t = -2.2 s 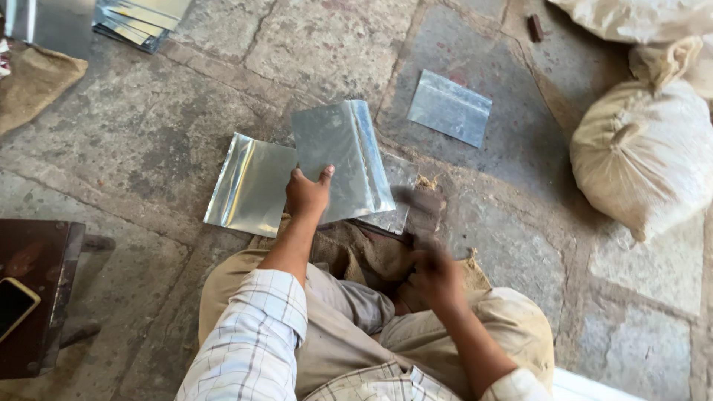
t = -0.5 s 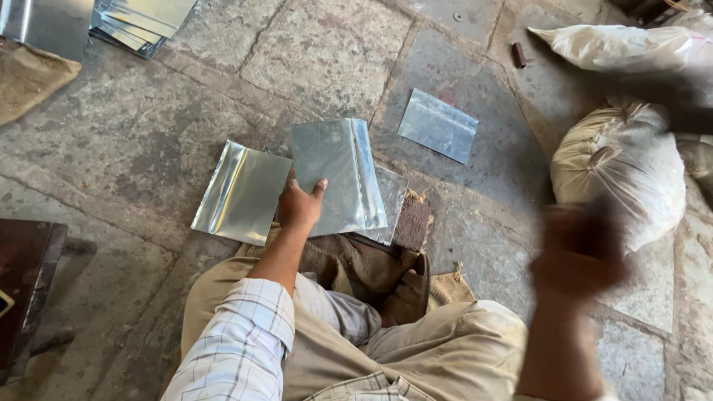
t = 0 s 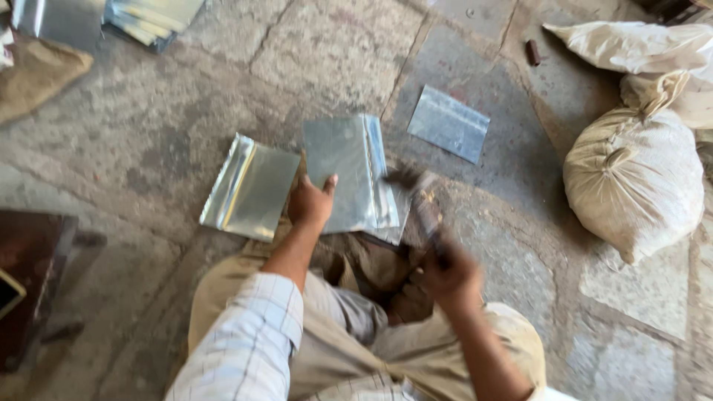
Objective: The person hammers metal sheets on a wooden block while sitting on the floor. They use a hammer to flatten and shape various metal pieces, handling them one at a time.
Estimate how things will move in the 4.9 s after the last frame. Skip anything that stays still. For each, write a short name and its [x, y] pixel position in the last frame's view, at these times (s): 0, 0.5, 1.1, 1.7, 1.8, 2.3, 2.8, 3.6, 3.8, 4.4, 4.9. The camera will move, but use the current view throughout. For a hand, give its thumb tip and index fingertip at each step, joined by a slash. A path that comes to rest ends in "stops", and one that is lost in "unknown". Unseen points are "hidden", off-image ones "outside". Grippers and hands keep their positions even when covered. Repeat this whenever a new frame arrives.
metal hammer: [426, 214] [394, 241] [553, 311] [673, 356] [422, 239] [679, 330] [704, 144] [701, 294] [416, 225] [524, 260] [706, 289]
creased metal sheet: [348, 174] [350, 173] [352, 179] [354, 183] [353, 184] [352, 186] [350, 186] [349, 189] [351, 189] [353, 195] [356, 202]
left hand: [339, 174]/[307, 178] [339, 175]/[307, 180] [341, 180]/[311, 186] [339, 183]/[308, 187] [339, 183]/[308, 188] [337, 185]/[308, 188] [335, 186]/[308, 192] [334, 188]/[307, 196] [334, 187]/[306, 194] [338, 193]/[307, 193] [343, 197]/[301, 186]
right hand: [430, 250]/[432, 248] [413, 272]/[422, 253] [474, 277]/[486, 266] [561, 286]/[570, 280] [433, 265]/[439, 254] [563, 269]/[575, 266] [629, 244]/[629, 233] [634, 260]/[635, 248] [435, 252]/[439, 240] [466, 267]/[470, 255] [628, 277]/[637, 274]

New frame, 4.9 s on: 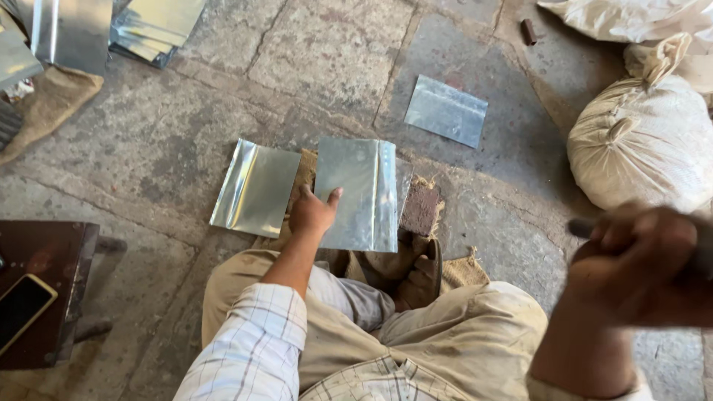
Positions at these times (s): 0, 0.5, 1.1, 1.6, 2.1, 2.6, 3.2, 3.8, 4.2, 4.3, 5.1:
metal hammer: [700, 245] [565, 137] [459, 163] [407, 218] [629, 294] [660, 156] [604, 111] [560, 131] [401, 215] [415, 192] [477, 145]
creased metal sheet: [356, 194] [357, 197] [356, 199] [355, 201] [355, 203] [348, 204] [352, 208] [354, 209] [355, 209] [355, 211] [353, 216]
left hand: [343, 190]/[303, 183] [344, 193]/[308, 182] [344, 196]/[303, 178] [342, 198]/[302, 182] [342, 201]/[304, 184] [337, 200]/[301, 180] [341, 205]/[304, 180] [346, 206]/[306, 176] [346, 207]/[307, 177] [346, 209]/[307, 178] [341, 203]/[310, 176]
right hand: [621, 240]/[630, 237] [542, 208]/[544, 210] [464, 214]/[469, 221] [426, 249]/[426, 238] [509, 248]/[519, 237] [549, 213]/[552, 218] [569, 204]/[569, 191] [517, 203]/[533, 192] [424, 245]/[426, 232] [430, 232]/[434, 219] [479, 206]/[487, 197]

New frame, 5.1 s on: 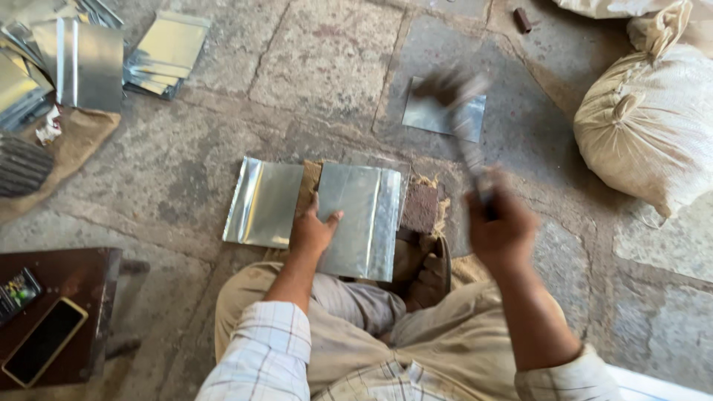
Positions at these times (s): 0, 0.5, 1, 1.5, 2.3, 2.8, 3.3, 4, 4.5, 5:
metal hammer: [466, 139] [426, 204] [430, 215] [675, 237] [450, 204] [651, 175] [428, 180] [437, 234] [436, 231] [452, 204]
creased metal sheet: [358, 221] [355, 222] [356, 222] [358, 223] [362, 225] [360, 225] [358, 227] [348, 216] [357, 196] [364, 191]
left hand: [345, 210]/[313, 186] [342, 213]/[311, 191] [340, 212]/[309, 191] [343, 214]/[313, 190] [345, 215]/[317, 190] [345, 215]/[317, 191] [343, 215]/[316, 191] [318, 194]/[315, 203] [321, 197]/[330, 181] [340, 199]/[329, 211]
right hand: [475, 198]/[481, 188] [439, 242]/[442, 226] [445, 246]/[449, 229] [577, 212]/[566, 205] [449, 232]/[451, 226] [538, 195]/[535, 193] [436, 224]/[444, 198] [430, 254]/[435, 253] [431, 237]/[423, 240] [453, 233]/[462, 221]

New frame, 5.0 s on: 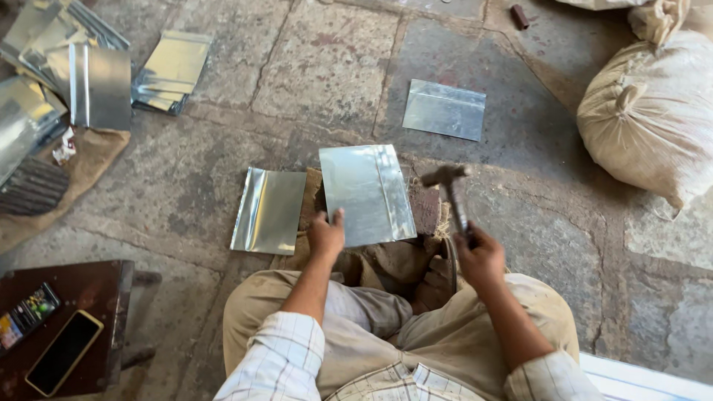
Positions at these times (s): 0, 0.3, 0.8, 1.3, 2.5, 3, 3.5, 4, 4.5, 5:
metal hammer: [455, 204] [605, 178] [409, 208] [416, 210] [469, 179] [435, 141] [398, 142] [423, 150] [433, 187] [423, 229]
creased metal sheet: [367, 195] [360, 190] [366, 190] [365, 196] [363, 206] [361, 209] [361, 209] [359, 210] [353, 207] [349, 204]
left hand: [344, 204]/[333, 216] [342, 203]/[320, 210] [351, 205]/[323, 207] [349, 213]/[322, 217] [348, 228]/[323, 231] [345, 231]/[321, 230] [346, 230]/[324, 232] [346, 228]/[313, 217] [343, 223]/[317, 218] [337, 215]/[316, 216]
right hand: [457, 233]/[465, 221] [566, 227]/[577, 217] [433, 239]/[438, 221] [432, 229]/[432, 224] [449, 195]/[448, 195] [429, 177]/[441, 157] [414, 173]/[425, 145] [438, 187]/[448, 160] [435, 219]/[440, 195] [428, 251]/[430, 227]

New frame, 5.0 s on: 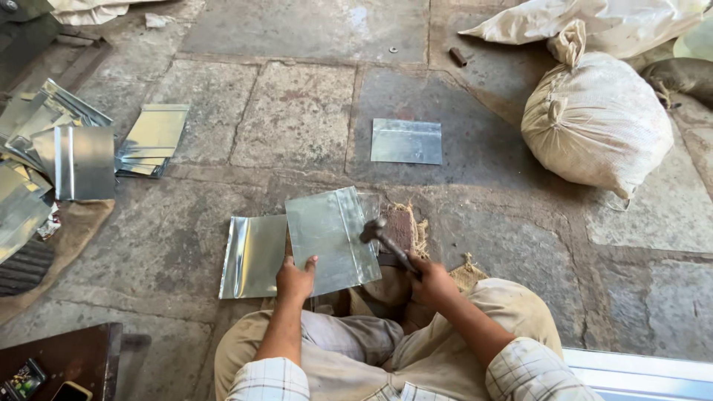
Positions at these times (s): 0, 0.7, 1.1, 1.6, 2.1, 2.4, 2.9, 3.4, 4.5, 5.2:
metal hammer: [393, 248] [418, 262] [413, 259] [409, 263] [412, 267] [412, 267] [412, 267] [412, 267] hidden [414, 264]
creased metal sheet: [332, 241] [382, 133] [412, 139] stops
creased metal sheet: [254, 256] [254, 256] [254, 256] [254, 256] [263, 260] [263, 261] [240, 245] [253, 226] [384, 240] [318, 224]
left hand: [317, 251]/[298, 255] [370, 188]/[368, 185] [275, 225]/[278, 229] [208, 269]/[207, 286] [231, 282]/[225, 293] [235, 281]/[226, 290] [208, 243]/[205, 248] [198, 232]/[191, 237] [293, 227]/[249, 216] [307, 224]/[302, 226]
right hand: [408, 272]/[407, 249] [410, 279]/[412, 264] [414, 282]/[415, 266] [419, 276]/[428, 249] [437, 257]/[447, 245] [434, 256]/[444, 244] [423, 248]/[434, 236] [415, 241]/[424, 230] [472, 237]/[457, 230] [404, 264]/[418, 257]

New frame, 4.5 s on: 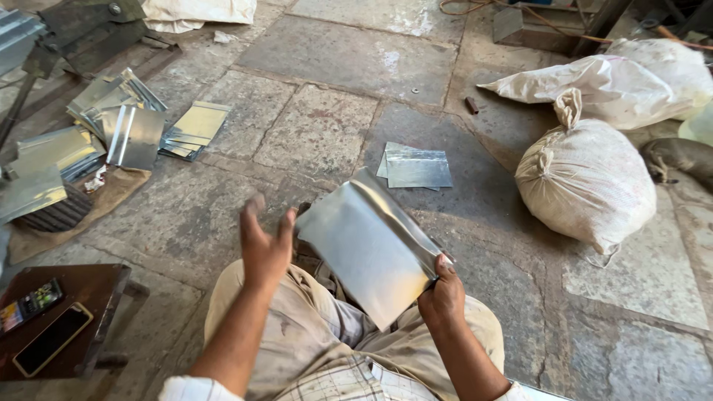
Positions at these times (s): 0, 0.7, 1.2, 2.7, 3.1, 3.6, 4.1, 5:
metal hammer: hidden [395, 276] [454, 220] [475, 177] [398, 244] [407, 248] [501, 203] [386, 244]
creased metal sheet: [371, 247] [313, 223] [325, 208] [328, 212] [329, 209] [330, 216] [329, 220] [329, 225]
left hand: [292, 210]/[261, 197] [308, 220]/[304, 222] [314, 210]/[296, 198] [312, 213]/[297, 200] [314, 213]/[301, 200] [313, 217]/[300, 203] [313, 223]/[301, 208] [313, 226]/[302, 211]
right hand: [446, 256]/[435, 248] [385, 272]/[400, 270] [458, 261]/[453, 264] [435, 224]/[432, 221] [407, 275]/[410, 280] [405, 268]/[402, 266] [460, 234]/[452, 222] [395, 269]/[391, 263]

